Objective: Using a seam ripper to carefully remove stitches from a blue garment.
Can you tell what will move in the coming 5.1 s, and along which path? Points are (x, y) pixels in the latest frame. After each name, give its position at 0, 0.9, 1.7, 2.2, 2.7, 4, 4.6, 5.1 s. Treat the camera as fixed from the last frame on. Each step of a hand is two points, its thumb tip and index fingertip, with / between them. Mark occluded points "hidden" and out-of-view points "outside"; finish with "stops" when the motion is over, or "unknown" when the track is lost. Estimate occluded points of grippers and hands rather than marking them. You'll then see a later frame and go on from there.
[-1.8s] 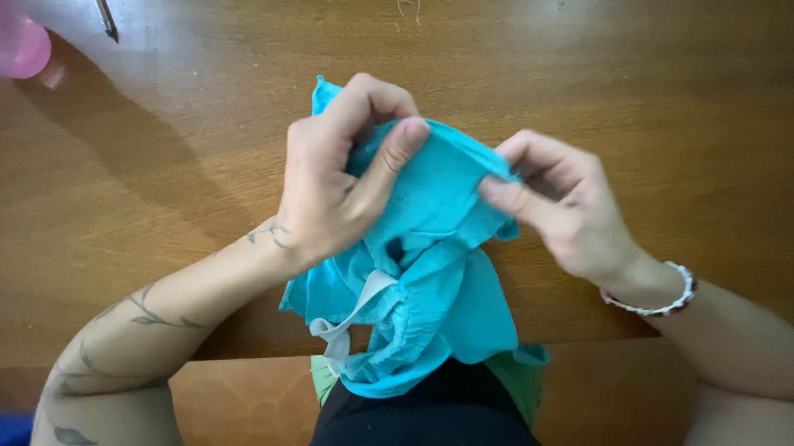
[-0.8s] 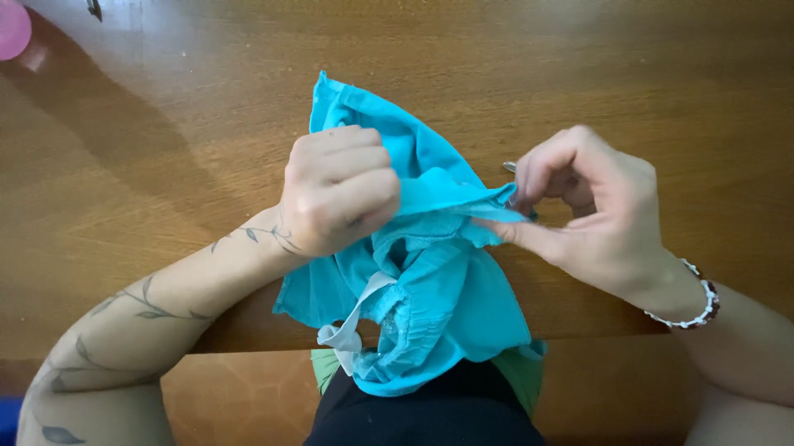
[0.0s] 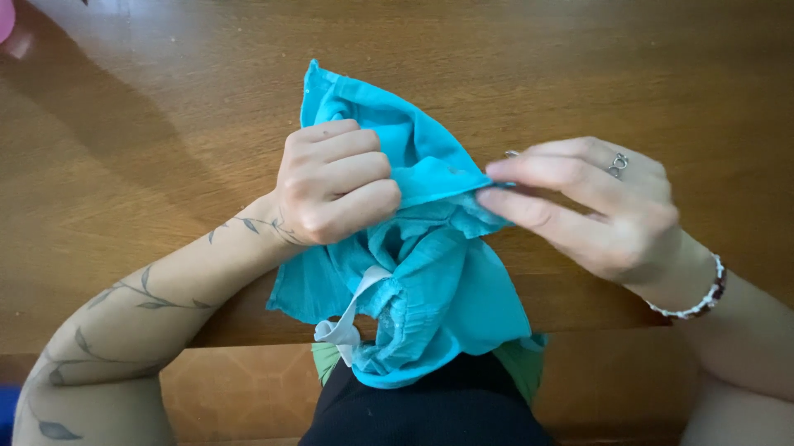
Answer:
turquoise garment with white elastic: (412, 235) (405, 237) (404, 233) (402, 232) (414, 232) (448, 229) (471, 227) (499, 235)
left hand: (389, 165)/(356, 204) (400, 179)/(368, 197) (394, 171)/(370, 192) (387, 152)/(369, 195) (435, 169)/(418, 145) (390, 153)/(396, 197) (411, 179)/(421, 171) (415, 248)/(427, 224)
right hand: (493, 201)/(482, 190) (502, 19)/(490, 36) outside (482, 196)/(476, 137) (526, 185)/(520, 173) (580, 113)/(588, 103) (610, 89)/(625, 71) (620, 80)/(632, 62)

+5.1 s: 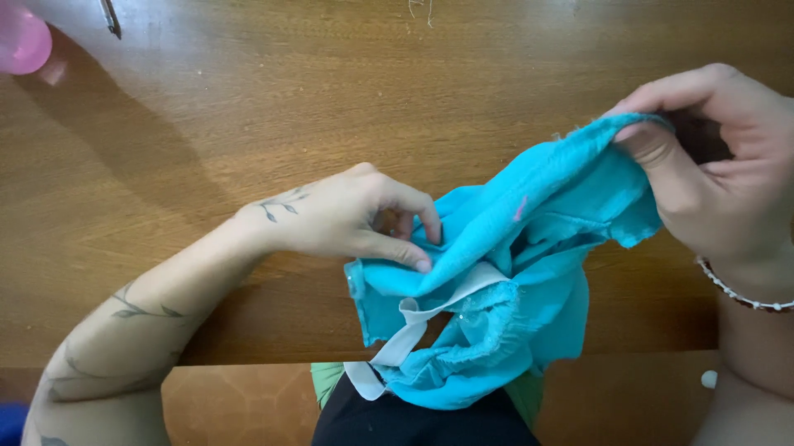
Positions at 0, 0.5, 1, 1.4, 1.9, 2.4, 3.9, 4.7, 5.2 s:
turquoise garment with white elastic: (502, 263) (502, 260) (480, 202) (439, 235) (429, 251) (419, 243) (415, 253) (409, 261) (410, 259)
left hand: (424, 273)/(434, 250) (436, 233)/(431, 229) (336, 52)/(332, 64) (388, 127)/(373, 119) (490, 178)/(494, 125) (476, 184)/(469, 138) (486, 201)/(483, 192) (484, 215)/(478, 204) (489, 214)/(483, 205)
right hand: (612, 127)/(622, 111) (605, 129)/(618, 115) (657, 122)/(678, 100) (543, 166)/(553, 147) (519, 179)/(517, 165) (509, 182)/(508, 169) (519, 174)/(506, 180) (489, 198)/(487, 197) (522, 169)/(521, 179)

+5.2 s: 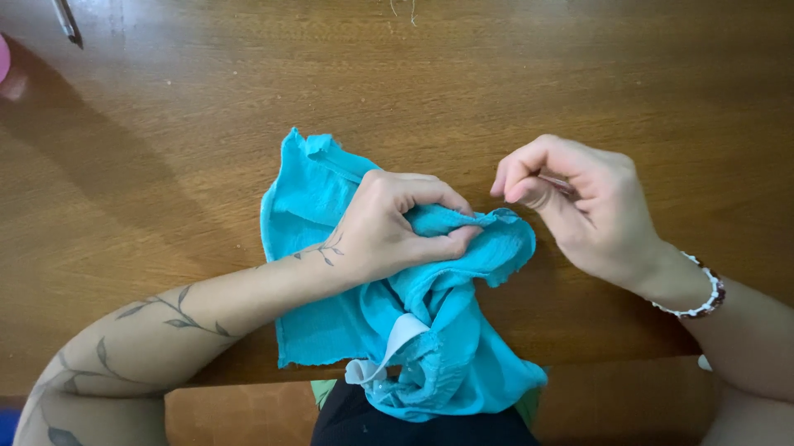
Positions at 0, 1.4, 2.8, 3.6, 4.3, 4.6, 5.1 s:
left hand: (478, 233)/(472, 222) (476, 232)/(467, 222) (480, 233)/(470, 220) (463, 229)/(437, 229) (451, 222)/(422, 241) stops
right hand: (511, 189)/(511, 195) (500, 206)/(501, 202) (514, 188)/(507, 196) (473, 224)/(459, 220) (495, 205)/(491, 213) (492, 225)/(482, 220) (483, 230)/(474, 230)

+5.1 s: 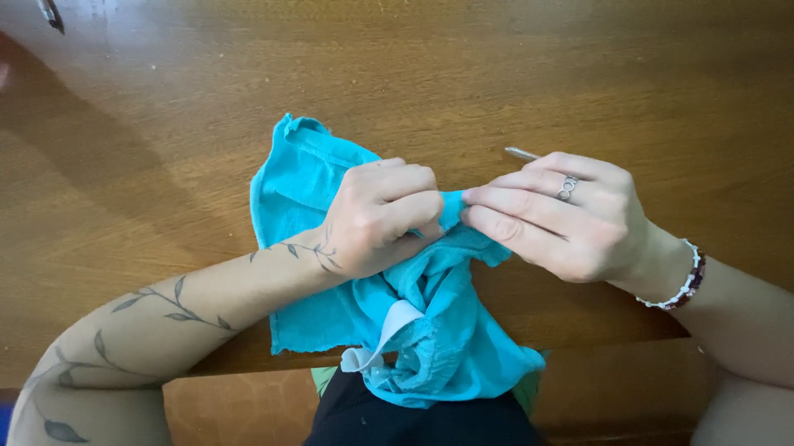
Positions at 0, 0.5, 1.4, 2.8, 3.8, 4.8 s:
left hand: (443, 203)/(414, 226) (440, 203)/(415, 226) (444, 204)/(420, 226) (451, 209)/(429, 230) (466, 229)/(468, 215) (465, 225)/(467, 207)
right hand: (478, 212)/(469, 212) (506, 180)/(495, 209) (475, 201)/(474, 207) (482, 198)/(471, 213) (510, 147)/(513, 168) (484, 190)/(484, 214)

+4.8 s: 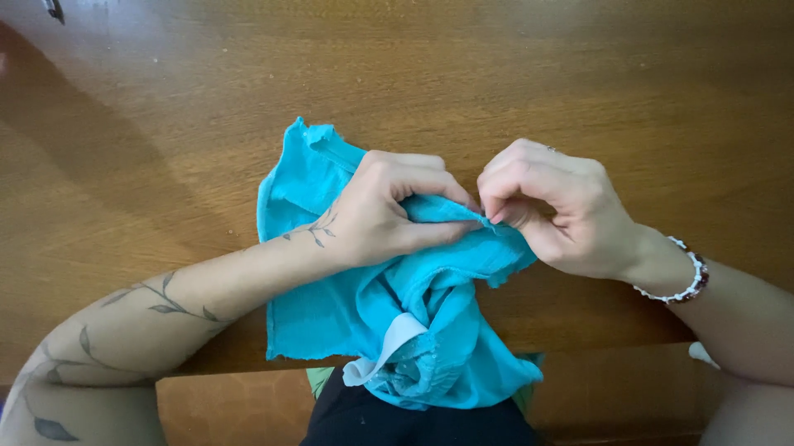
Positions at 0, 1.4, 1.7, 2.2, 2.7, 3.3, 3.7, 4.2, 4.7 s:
turquoise garment with white elastic: (397, 273) (398, 274) (392, 277) (383, 241) (389, 240) (384, 251) (378, 233) (366, 236) (367, 232)
pink seam ripper: (540, 159) (540, 159) (540, 159) (540, 159) (603, 133) (557, 151) (521, 165) hidden hidden
small tuft of turquoise thread: hidden (501, 131) (496, 67) (477, 78) (477, 78) outside outside hidden hidden
left hand: (474, 231)/(477, 212) (480, 223)/(481, 209) (474, 236)/(483, 225) (478, 279)/(486, 274) (486, 286)/(480, 285) (482, 299)/(478, 300) (469, 301)/(483, 302) (442, 300)/(426, 298) (446, 299)/(421, 295)
right hand: (496, 196)/(495, 221) (503, 119)/(512, 129) (510, 54)/(485, 53) (579, 57)/(579, 80) (607, 157)/(618, 185) outside/(477, 6) (520, 178)/(548, 186) outside/(447, 12) (359, 115)/(370, 142)

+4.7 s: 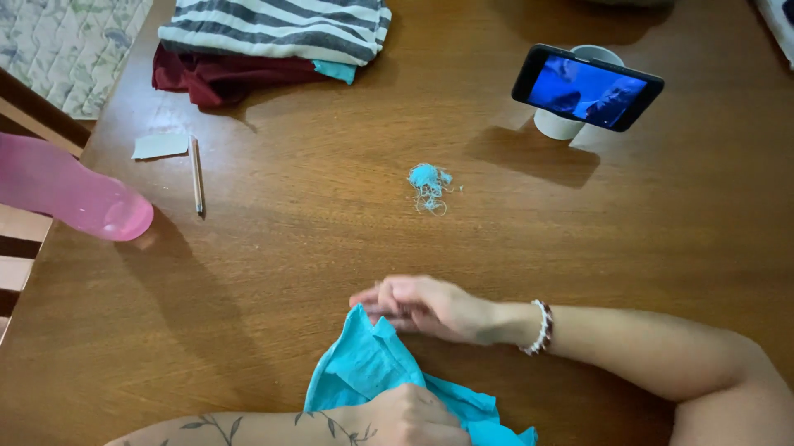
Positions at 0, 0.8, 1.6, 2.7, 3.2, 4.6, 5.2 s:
turquoise garment with white elastic: (391, 384) (392, 386) (390, 380) (418, 434) (441, 419) (429, 434) (428, 436)
left hand: outside outside (460, 439)/(431, 440) (472, 356)/(468, 354) (461, 358)/(444, 356) (474, 381)/(486, 360) (470, 385)/(483, 364)
right hand: (391, 294)/(398, 313) (373, 218)/(364, 230) (459, 205)/(477, 222) (479, 386)/(477, 354) (558, 327)/(552, 341) (502, 354)/(497, 359) (517, 373)/(497, 390)

